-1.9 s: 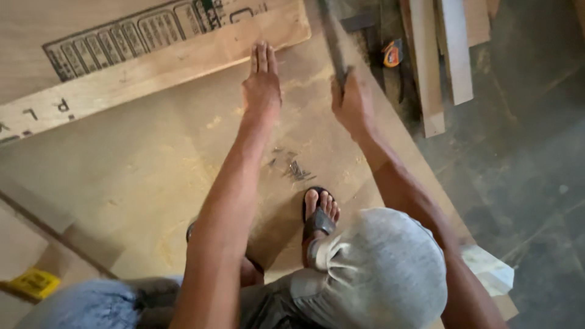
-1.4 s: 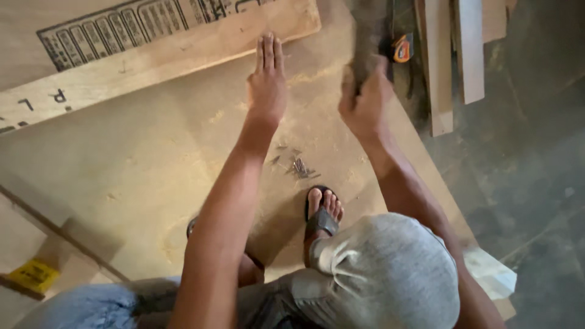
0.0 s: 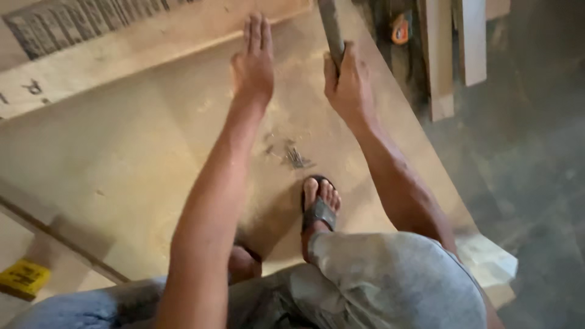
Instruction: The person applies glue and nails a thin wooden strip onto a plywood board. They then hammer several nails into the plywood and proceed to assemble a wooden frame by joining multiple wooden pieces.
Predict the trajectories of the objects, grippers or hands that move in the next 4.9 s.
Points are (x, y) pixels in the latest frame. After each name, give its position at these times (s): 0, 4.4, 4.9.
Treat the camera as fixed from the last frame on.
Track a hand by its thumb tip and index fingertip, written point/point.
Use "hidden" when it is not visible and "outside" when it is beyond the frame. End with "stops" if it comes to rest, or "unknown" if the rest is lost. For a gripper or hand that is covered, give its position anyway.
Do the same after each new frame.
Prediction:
ball-peen hammer: (333, 32) (322, 60) (322, 60)

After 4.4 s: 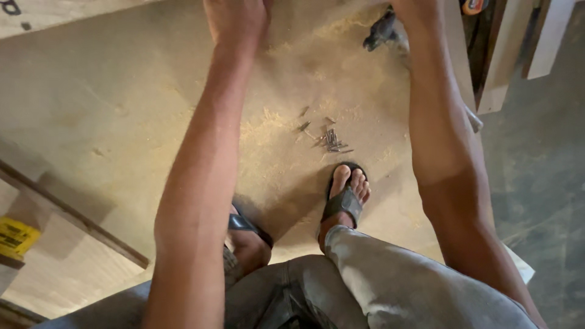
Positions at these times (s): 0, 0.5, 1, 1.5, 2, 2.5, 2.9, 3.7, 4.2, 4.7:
ball-peen hammer: (407, 50) (407, 50) (398, 61) outside outside (441, 8) outside outside outside outside

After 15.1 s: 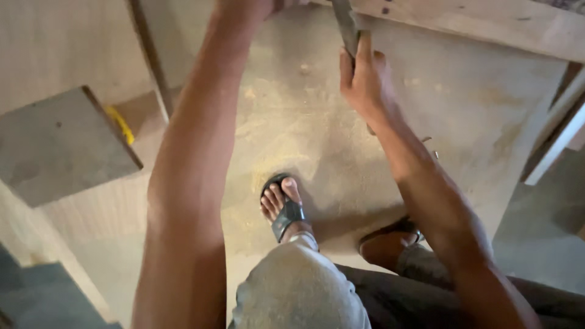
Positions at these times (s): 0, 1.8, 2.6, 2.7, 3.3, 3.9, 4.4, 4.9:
ball-peen hammer: (348, 32) outside outside (295, 1) (300, 16) (315, 4) (274, 19) (282, 7)
right hand: (348, 55)/(360, 44) (302, 36)/(312, 17) (294, 33)/(305, 20) (293, 33)/(302, 18) (303, 66)/(314, 59) (297, 61)/(310, 48) (288, 51)/(301, 40) (288, 50)/(302, 34)

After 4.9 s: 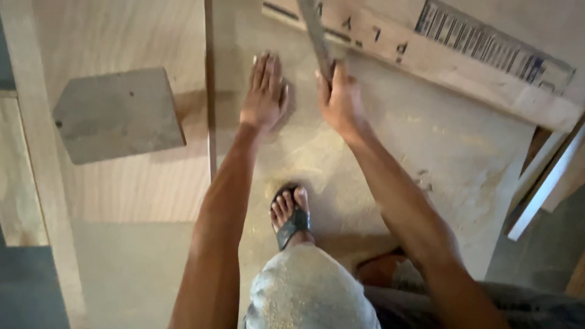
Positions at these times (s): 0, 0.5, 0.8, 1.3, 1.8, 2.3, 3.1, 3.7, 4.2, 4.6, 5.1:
ball-peen hammer: (318, 41) (339, 44) (318, 45) (364, 91) (380, 91) (378, 77) (366, 44) (390, 54) (377, 43) (399, 69) (391, 76)
left hand: (286, 87)/(277, 62) (287, 86)/(276, 77) (283, 84)/(278, 76) (275, 52)/(289, 10) (304, 64)/(315, 28) (315, 34)/outside (280, 56)/(288, 39) (283, 65)/(283, 67) (283, 84)/(301, 54) (286, 96)/(299, 67) (286, 97)/(300, 69)
right hand: (319, 75)/(331, 63) (331, 71)/(342, 68) (320, 77)/(335, 66) (355, 117)/(356, 120) (366, 117)/(371, 107) (366, 112)/(370, 101) (357, 77)/(368, 68) (359, 81)/(369, 74) (356, 71)/(365, 63) (361, 81)/(364, 91) (360, 90)/(372, 79)

